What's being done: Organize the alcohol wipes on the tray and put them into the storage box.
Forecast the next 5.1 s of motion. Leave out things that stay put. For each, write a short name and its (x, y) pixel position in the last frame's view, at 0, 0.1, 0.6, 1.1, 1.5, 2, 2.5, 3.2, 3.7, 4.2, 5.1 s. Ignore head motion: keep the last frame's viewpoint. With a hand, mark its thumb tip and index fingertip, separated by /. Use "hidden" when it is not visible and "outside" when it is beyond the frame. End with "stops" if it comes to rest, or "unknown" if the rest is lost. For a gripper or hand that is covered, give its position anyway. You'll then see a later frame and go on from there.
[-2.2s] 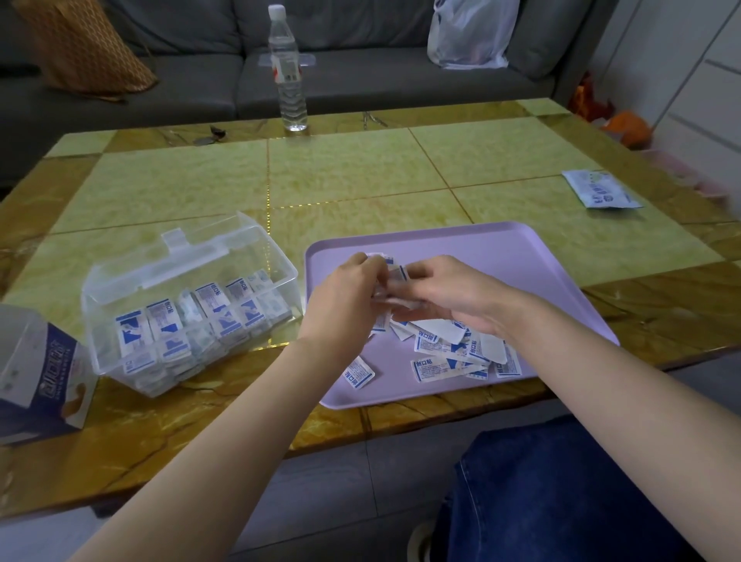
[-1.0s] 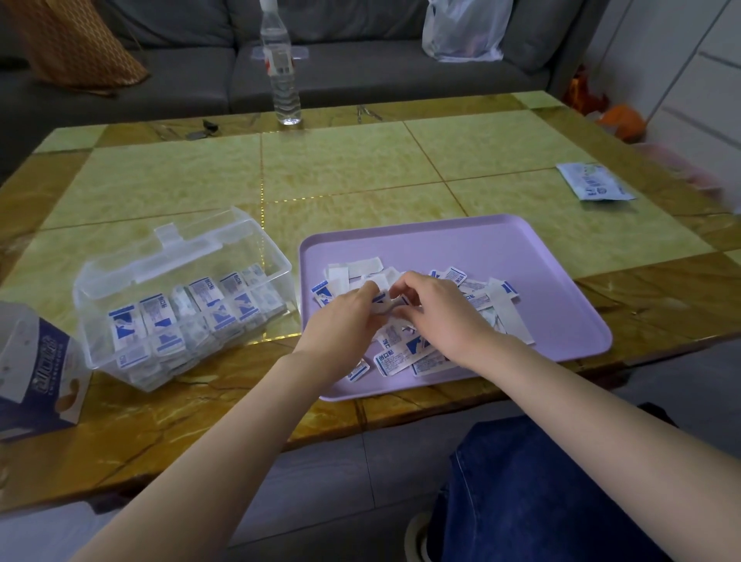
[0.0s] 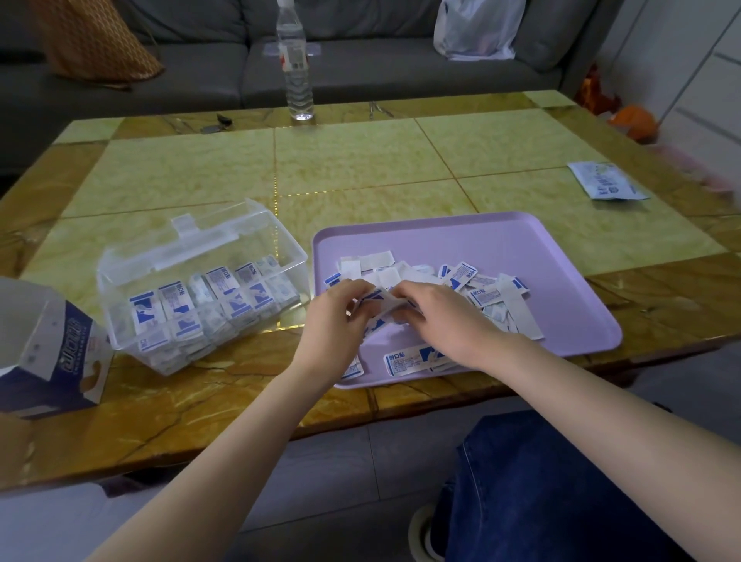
stack of blue-and-white alcohol wipes: (382, 299) (383, 295) (392, 316) (385, 321) (366, 287) (258, 248) (239, 236) (250, 280) stops
left hand: (371, 299)/(381, 303) (368, 297)/(378, 297) (385, 316)/(379, 303) (361, 343)/(373, 317) (335, 289)/(342, 282) (233, 239)/(236, 241) (201, 285)/(199, 267) (195, 301)/(200, 293) (199, 300)/(203, 291) (319, 314)/(329, 291) (385, 326)/(367, 289)
right hand: (395, 306)/(388, 307) (395, 297)/(391, 295) (403, 313)/(391, 301) (405, 321)/(383, 311) (378, 286)/(370, 286) (258, 256)/(265, 254) (250, 226)/(252, 234) (262, 267)/(257, 272) (258, 245)/(258, 263) (428, 268)/(441, 249) (416, 314)/(415, 286)

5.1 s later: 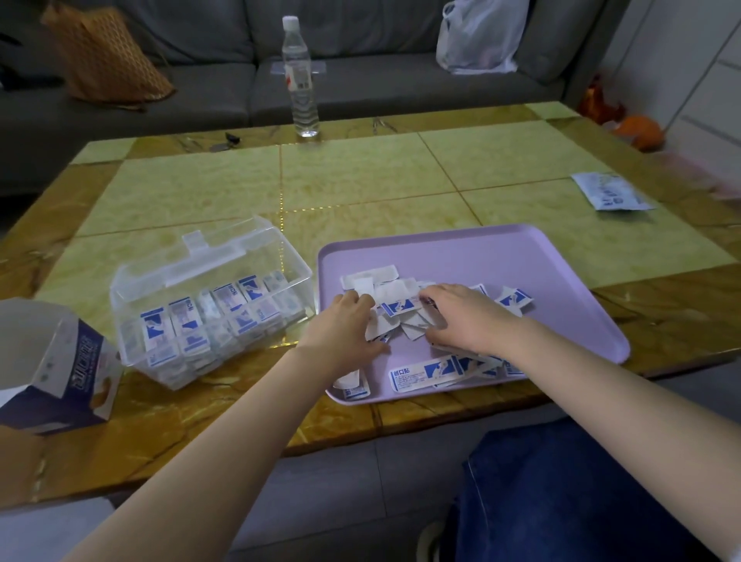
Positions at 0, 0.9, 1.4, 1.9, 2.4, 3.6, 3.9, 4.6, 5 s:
stack of white-backed alcohol wipes: (399, 304) (411, 255) (407, 245) (384, 265) (385, 267) (405, 309) (400, 308) (382, 322) (382, 323)
left hand: (389, 340)/(372, 303) (348, 267)/(352, 277) (363, 259)/(356, 270) (369, 273)/(358, 278) (364, 265)/(355, 263) (384, 304)/(388, 292) (392, 315)/(396, 287) (365, 327)/(367, 314) (365, 326)/(369, 319)
right hand: (421, 328)/(419, 300) (443, 247)/(447, 231) (438, 241)/(440, 246) (397, 270)/(408, 283) (403, 270)/(411, 278) (417, 310)/(411, 272) (412, 325)/(393, 286) (417, 336)/(385, 297) (419, 328)/(385, 298)

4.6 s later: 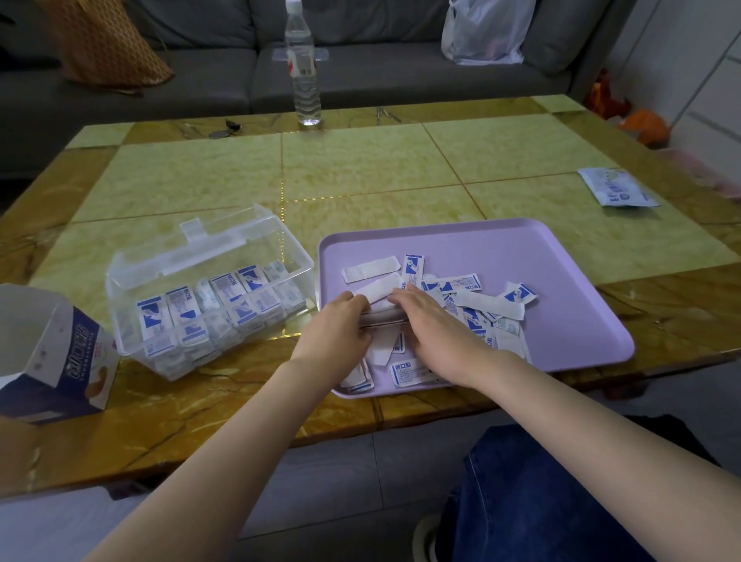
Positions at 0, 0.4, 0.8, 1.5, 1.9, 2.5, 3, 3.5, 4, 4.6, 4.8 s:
stack of white-backed alcohol wipes: (383, 315) (384, 317) (389, 317) (369, 315) (336, 313) (276, 236) (266, 261) (285, 277) (281, 282) stops
left hand: (366, 320)/(368, 307) (366, 319)/(370, 312) (374, 329)/(373, 316) (355, 310)/(355, 304) (333, 310)/(321, 316) (224, 269)/(225, 250) (218, 289)/(226, 289) (213, 289)/(227, 288) (213, 289)/(229, 287) (223, 308)/(233, 285) (277, 332)/(294, 308)
right hand: (419, 330)/(387, 290) (421, 322)/(387, 291) (407, 321)/(382, 307) (365, 312)/(361, 311) (333, 306)/(336, 310) (270, 234)/(289, 245) (282, 252)/(275, 253) (280, 266)/(293, 268) (283, 256)/(274, 268) (252, 218)/(253, 211) (356, 243)/(352, 233)

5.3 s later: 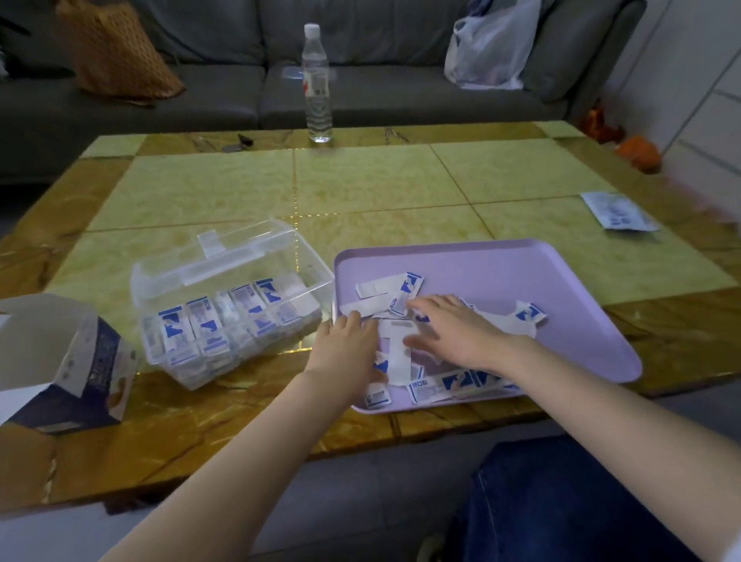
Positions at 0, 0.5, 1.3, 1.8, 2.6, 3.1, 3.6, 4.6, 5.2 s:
stack of white-backed alcohol wipes: (391, 342) (397, 344) (391, 310) (392, 334) (377, 343) (374, 353) (371, 364) (394, 338) (391, 341)
left hand: (383, 365)/(373, 313) (383, 375)/(372, 341) (375, 308)/(373, 302) (385, 349)/(385, 325) (365, 335)/(367, 336) (354, 383)/(378, 337) (357, 381)/(373, 346) (375, 341)/(381, 323) (374, 344)/(368, 331)
right hand: (399, 336)/(402, 300) (412, 346)/(407, 320) (401, 348)/(420, 348) (380, 366)/(393, 352) (366, 357)/(377, 350) (381, 356)/(394, 361) (377, 361)/(387, 370) (413, 347)/(393, 315) (415, 348)/(389, 319)

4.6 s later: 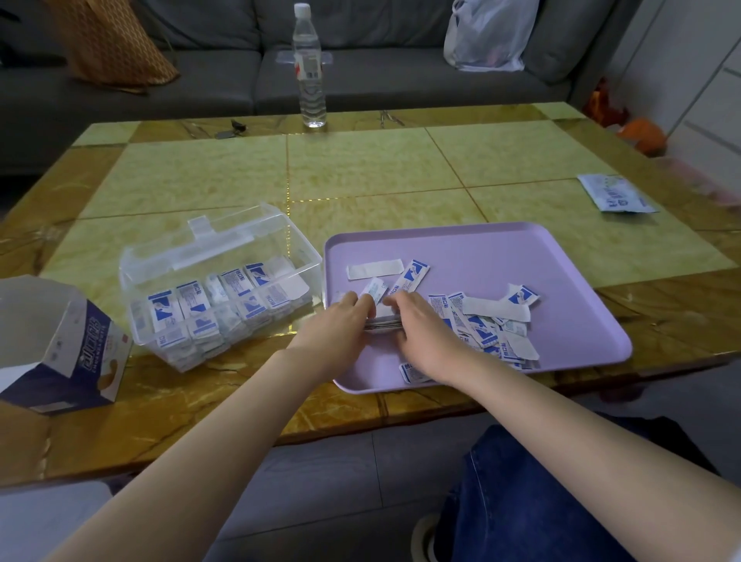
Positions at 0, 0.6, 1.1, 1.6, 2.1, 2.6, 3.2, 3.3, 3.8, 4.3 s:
stack of white-backed alcohol wipes: (383, 321) (381, 324) (375, 314) (289, 275) (214, 248) (177, 297) (177, 307) (171, 307) (165, 315) (165, 315)
left hand: (364, 324)/(370, 307) (363, 327)/(358, 315) (342, 311)/(354, 304) (250, 255)/(258, 247) (140, 275)/(154, 236) (130, 321)/(134, 288) (133, 314)/(126, 282) (135, 315)/(129, 281) (211, 307)/(245, 263) (355, 313)/(360, 286)
right hand: (403, 330)/(383, 299) (405, 331)/(379, 302) (391, 306)/(379, 302) (294, 268)/(299, 280) (217, 241)/(227, 259) (184, 302)/(185, 300) (152, 290)/(172, 306) (153, 281)/(168, 305) (322, 285)/(317, 283) (382, 288)/(370, 268)

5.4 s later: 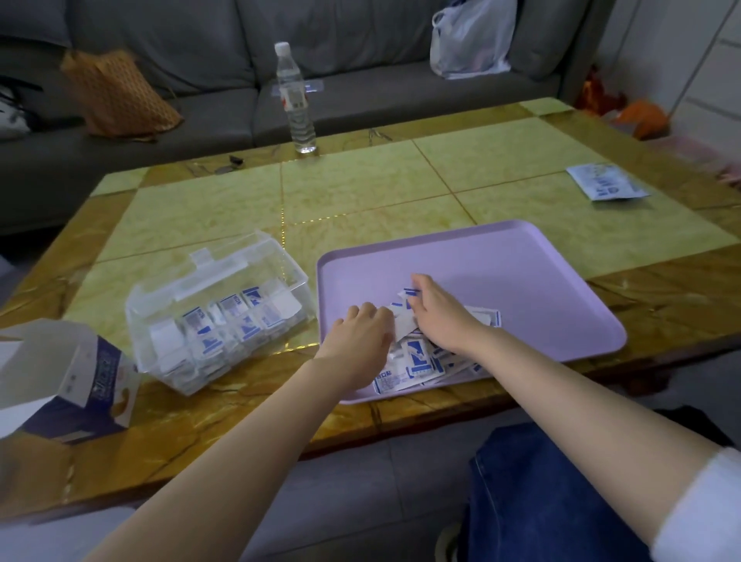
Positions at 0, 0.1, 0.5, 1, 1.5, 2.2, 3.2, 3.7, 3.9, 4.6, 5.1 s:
handful of alcohol wipe packets: hidden hidden (400, 313) (394, 300) (399, 297) (378, 285) (375, 276) (379, 270) (381, 282) (387, 301) (396, 318)
left hand: (390, 326)/(391, 309) (380, 328)/(383, 299) (380, 345)/(375, 305) (378, 355)/(363, 314) (380, 356)/(362, 318) (350, 300)/(347, 294) (362, 289)/(362, 277) (360, 289)/(366, 252) (380, 305)/(365, 280) (372, 307)/(367, 311) (383, 320)/(377, 316)
right hand: (409, 294)/(412, 272) (403, 295)/(406, 268) (388, 334)/(417, 297) (404, 310)/(412, 299) (417, 282)/(424, 275) (420, 269)/(427, 286) (379, 295)/(360, 299) (389, 286)/(376, 286) (391, 293)/(379, 292) (406, 269)/(399, 264) (417, 312)/(386, 261)

